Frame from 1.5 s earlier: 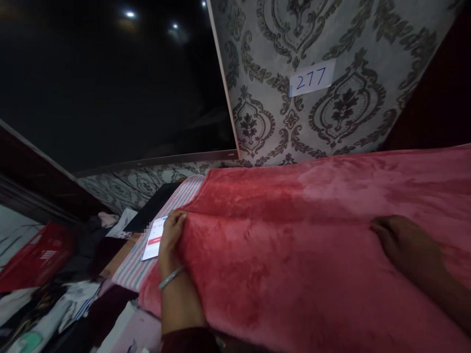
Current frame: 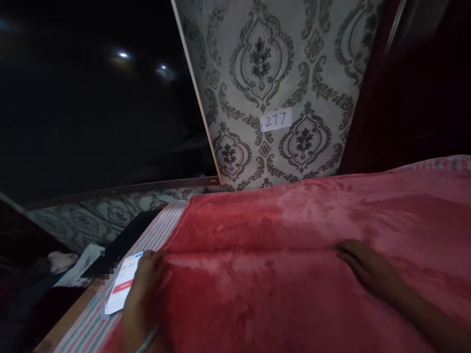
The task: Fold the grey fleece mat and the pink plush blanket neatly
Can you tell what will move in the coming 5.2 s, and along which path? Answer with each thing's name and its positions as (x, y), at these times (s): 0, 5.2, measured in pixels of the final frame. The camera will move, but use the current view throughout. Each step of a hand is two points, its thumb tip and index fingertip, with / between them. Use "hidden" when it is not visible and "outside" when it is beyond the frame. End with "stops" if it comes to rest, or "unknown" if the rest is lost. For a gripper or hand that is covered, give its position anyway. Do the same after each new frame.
pink plush blanket: (309, 270) (332, 286)
left hand: (164, 261)/(167, 255) (175, 302)/(180, 289)
right hand: (339, 251)/(333, 251) (350, 259)/(339, 250)

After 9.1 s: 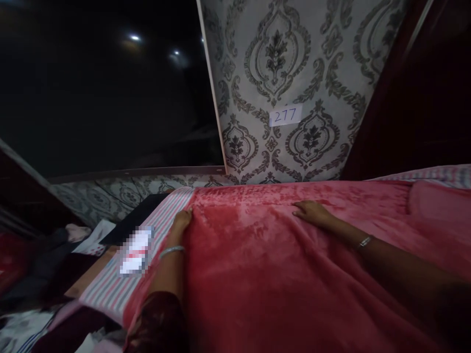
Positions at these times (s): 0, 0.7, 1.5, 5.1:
pink plush blanket: (309, 265) (297, 250) (300, 254) (337, 234)
left hand: (192, 207)/(189, 217) (192, 211)/(191, 220) (183, 202)/(179, 202) unknown
right hand: (295, 212)/(293, 206) (301, 201)/(301, 204) (305, 186)/(312, 189) outside

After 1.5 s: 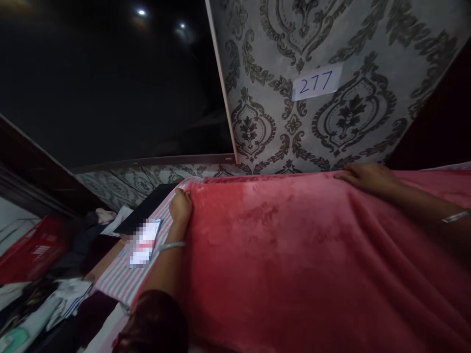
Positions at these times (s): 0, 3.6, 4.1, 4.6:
pink plush blanket: (324, 260) (371, 235) (388, 238) outside
right hand: (334, 176)/(343, 180) outside unknown

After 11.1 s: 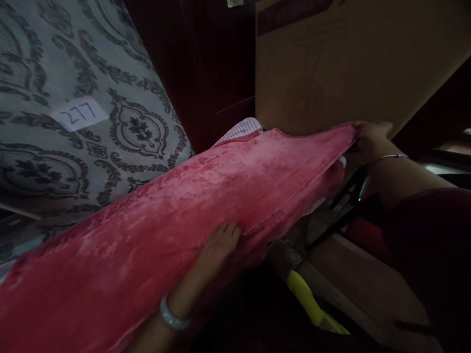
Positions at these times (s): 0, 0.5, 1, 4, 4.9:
pink plush blanket: (184, 224) (189, 218) (198, 202) (221, 180) (224, 187)
left hand: (232, 242)/(241, 235) (230, 241)/(244, 231) (235, 224)/(243, 209) (208, 193)/(212, 180) (182, 179)/(181, 183)

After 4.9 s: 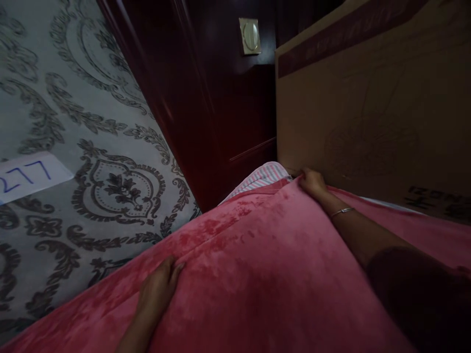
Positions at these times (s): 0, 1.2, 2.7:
pink plush blanket: (250, 279) (242, 292) outside
left hand: (180, 263)/(179, 265) (182, 258)/(182, 254) unknown
right hand: (301, 178)/(298, 174) (356, 225)/(344, 209) (252, 321)/(248, 280)

